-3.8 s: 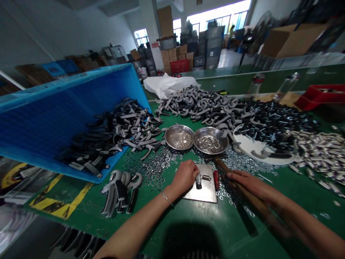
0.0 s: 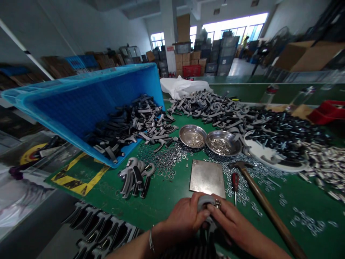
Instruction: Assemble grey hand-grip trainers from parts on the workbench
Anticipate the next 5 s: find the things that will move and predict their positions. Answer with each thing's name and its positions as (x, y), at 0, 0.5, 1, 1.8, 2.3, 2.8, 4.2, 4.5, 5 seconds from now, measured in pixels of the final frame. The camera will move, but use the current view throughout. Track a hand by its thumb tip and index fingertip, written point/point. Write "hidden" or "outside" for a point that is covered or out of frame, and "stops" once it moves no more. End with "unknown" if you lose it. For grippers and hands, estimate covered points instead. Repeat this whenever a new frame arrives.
wooden-handled claw hammer: (264, 203) (264, 203) (264, 203) (264, 203) (264, 203) (264, 203) (267, 193) (275, 194) (267, 180)
red-handled screwdriver: (236, 187) (236, 187) (236, 187) (236, 187) (236, 187) (236, 187) (236, 187) (236, 187) (242, 161)
grey and black grip handle with spring: (209, 222) (202, 188) (200, 185) (200, 185) (200, 185) (201, 184) (203, 181) (205, 191) (200, 186)
grey hooked grip handle: (206, 207) (214, 182) (212, 181) (212, 181) (212, 181) (212, 180) (213, 178) (217, 189) (212, 189)
left hand: (206, 211)/(204, 199) (216, 171)/(209, 170) (218, 145)/(218, 145) (214, 155)/(215, 153) (204, 167)/(203, 168) (209, 171)/(207, 172) (210, 180)/(206, 160) (202, 173)/(199, 163) (204, 182)/(202, 174)
right hand: (210, 206)/(203, 206) (227, 159)/(224, 157) (221, 147)/(220, 146) (223, 171)/(222, 173) (219, 170)/(219, 173) (219, 169)/(219, 171) (254, 175)/(253, 183) (250, 175)/(254, 178) (235, 161)/(233, 165)

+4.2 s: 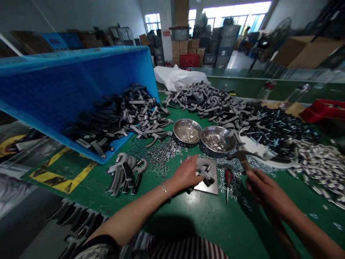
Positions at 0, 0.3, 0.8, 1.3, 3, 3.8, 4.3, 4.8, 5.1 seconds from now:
wooden-handled claw hammer: (258, 189) (265, 189) (263, 188) stops
red-handled screwdriver: (227, 183) (227, 183) (238, 159) (214, 163) hidden hidden (225, 167) stops
grey and black grip handle with spring: (196, 178) (197, 187) (193, 183) (194, 186) stops
grey hooked grip handle: (206, 175) (210, 185) (205, 186) (206, 188) (206, 184) (206, 184) (205, 186) (205, 188) (205, 189)
left hand: (203, 177)/(200, 157) (195, 170)/(193, 160) (197, 179)/(196, 171) (197, 179)/(194, 172) unknown
right hand: (247, 172)/(246, 180) (242, 171)/(246, 174) (229, 159)/(227, 163) (209, 162)/(209, 165) (192, 136)/(192, 137) (191, 136)/(192, 137) (200, 175)/(200, 175) (210, 186)/(199, 177) (217, 185)/(208, 176)

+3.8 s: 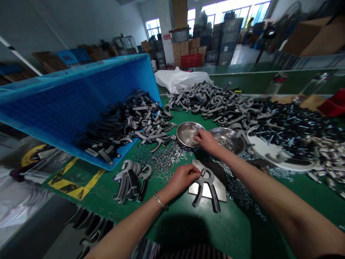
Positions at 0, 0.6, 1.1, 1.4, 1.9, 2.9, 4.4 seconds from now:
left hand: (199, 175)/(200, 176) (193, 177)/(194, 179) (206, 181)/(204, 181) (204, 188)/(207, 182) (203, 189)/(207, 182) (204, 180)/(202, 179) (197, 183)/(201, 178)
right hand: (195, 140)/(196, 141) (206, 181)/(207, 181) (218, 194)/(206, 184) (225, 193)/(215, 183) (248, 200)/(237, 190) (213, 175)/(214, 179) (209, 186)/(206, 183)

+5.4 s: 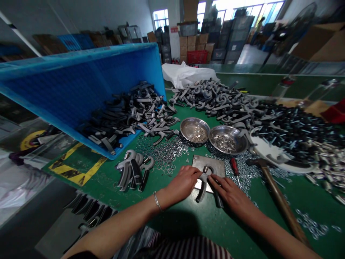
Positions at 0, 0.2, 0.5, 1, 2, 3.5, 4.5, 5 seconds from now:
wooden-handled claw hammer: (279, 197) (279, 197) (279, 197) (279, 197) hidden (255, 205) (239, 197) (251, 198)
left hand: (199, 180)/(203, 175) (200, 179)/(204, 175) (200, 181)/(205, 176) (197, 151)/(199, 150) unknown

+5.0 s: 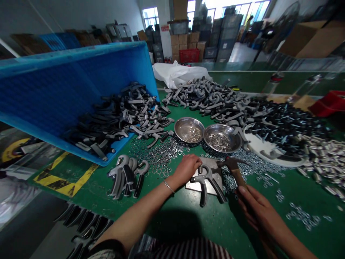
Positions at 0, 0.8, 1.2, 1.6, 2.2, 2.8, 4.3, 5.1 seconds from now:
wooden-handled claw hammer: (247, 197) (245, 198) (252, 198) (272, 202) (272, 195) stops
red-handled screwdriver: (230, 167) (230, 167) (230, 167) (230, 167) (228, 160) (231, 159) (204, 155) (226, 167)
grey hooked grip handle: (216, 186) (215, 187) (213, 187) (212, 191) (217, 197) (218, 195) (219, 197) (210, 190)
left hand: (201, 163)/(201, 165) (202, 166)/(201, 168) (201, 161)/(201, 163) (211, 187)/(213, 186) (211, 188)/(213, 187) (211, 182)/(212, 183) (208, 188)/(211, 186) (204, 161)/(203, 164)
right hand: (238, 188)/(238, 196) (236, 189)/(236, 198) (247, 192)/(246, 201) (246, 172)/(248, 174) (226, 162)/(226, 161) (235, 165)/(236, 164) (202, 155)/(205, 155) (227, 166)/(228, 166)

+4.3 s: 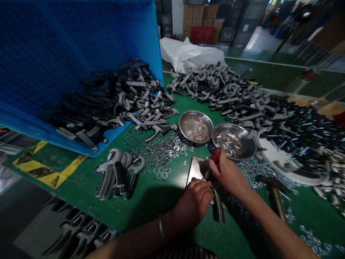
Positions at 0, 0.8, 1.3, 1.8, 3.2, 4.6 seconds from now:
wooden-handled claw hammer: (280, 212) (280, 212) (280, 212) hidden (254, 215) (251, 218)
red-handled screwdriver: (213, 162) (236, 179) stops
left hand: (212, 201)/(215, 198) (210, 168)/(209, 170) (210, 170)/(207, 171) (210, 181)/(211, 174) (211, 190)/(209, 189) (196, 184)/(198, 184)
right hand: (210, 162)/(213, 161) (238, 178)/(236, 177) (243, 183)/(238, 182) unknown

